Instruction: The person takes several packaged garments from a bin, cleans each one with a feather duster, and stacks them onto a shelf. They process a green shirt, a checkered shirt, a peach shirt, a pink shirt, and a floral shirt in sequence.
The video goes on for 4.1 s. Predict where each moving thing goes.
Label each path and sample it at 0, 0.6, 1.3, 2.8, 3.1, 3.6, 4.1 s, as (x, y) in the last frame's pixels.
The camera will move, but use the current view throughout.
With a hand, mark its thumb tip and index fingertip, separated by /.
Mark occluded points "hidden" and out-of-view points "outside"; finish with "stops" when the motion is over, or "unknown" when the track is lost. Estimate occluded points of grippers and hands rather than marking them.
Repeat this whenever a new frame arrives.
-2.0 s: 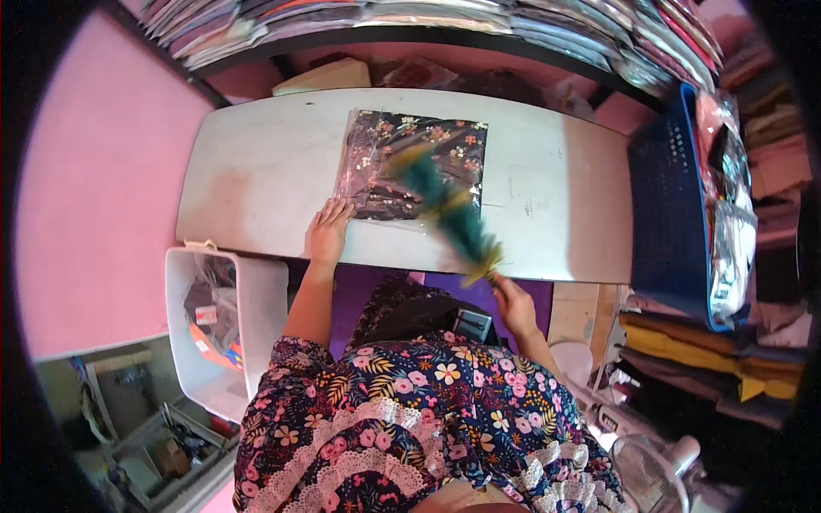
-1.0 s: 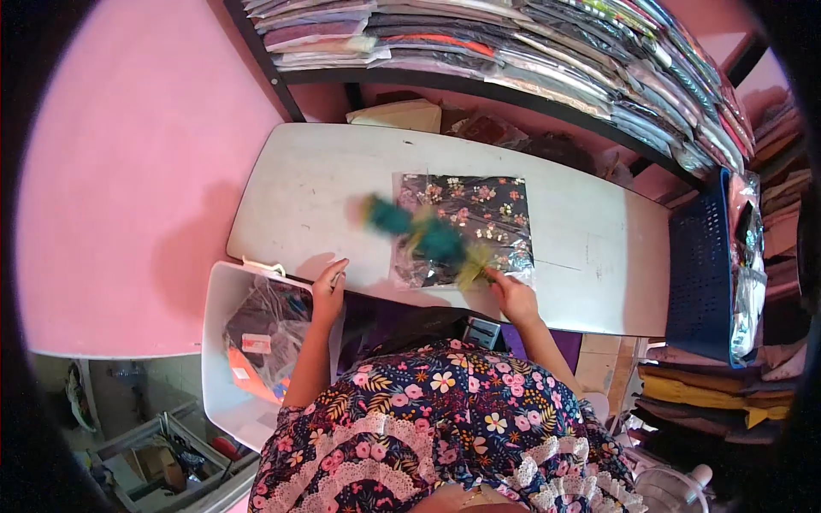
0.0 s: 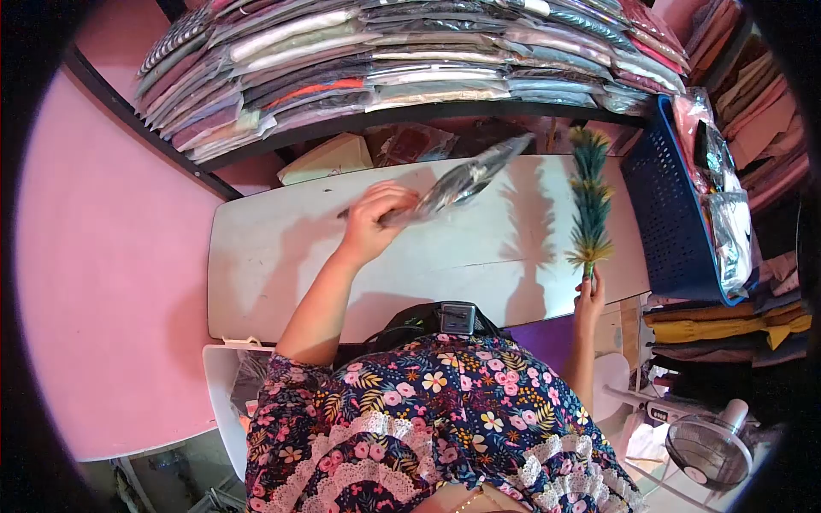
black floral shirt in clear plastic bag: (452, 186) (430, 229) (437, 234) stops
green and yellow feather duster: (590, 203) (431, 237) (395, 288) (474, 213) (520, 211) (505, 218) (445, 269)
left hand: (408, 214)/(410, 204) (351, 262)/(351, 258) (328, 270)/(321, 258) unknown
right hand: (586, 278)/(591, 266) (493, 286)/(489, 270) (467, 304)/(457, 289) (516, 282)/(514, 266) (529, 278)/(533, 262) (523, 289)/(524, 273) (509, 321)/(507, 304)

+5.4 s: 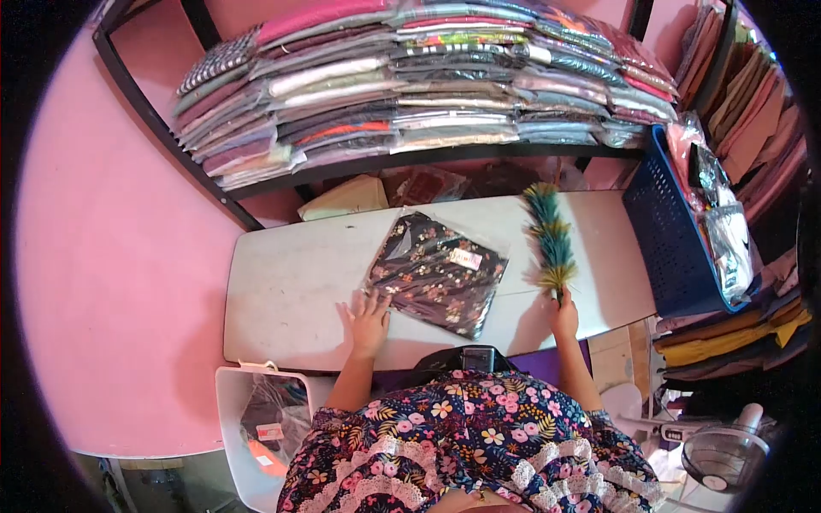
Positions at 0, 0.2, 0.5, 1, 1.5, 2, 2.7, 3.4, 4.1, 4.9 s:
black floral shirt in clear plastic bag: (437, 273) (425, 272) (420, 276) (414, 284) (450, 233) outside outside outside outside outside
green and yellow feather duster: (550, 241) (565, 243) stops
left hand: (389, 314)/(388, 296) (399, 301)/(393, 280) (417, 333)/(421, 315) (397, 315)/(391, 305) (413, 277)/(409, 242) outside outside outside outside outside
right hand: (552, 300)/(560, 285) (535, 293)/(544, 273) (491, 284)/(494, 266) (455, 291)/(464, 274) (517, 252)/(509, 218) outside outside outside outside outside

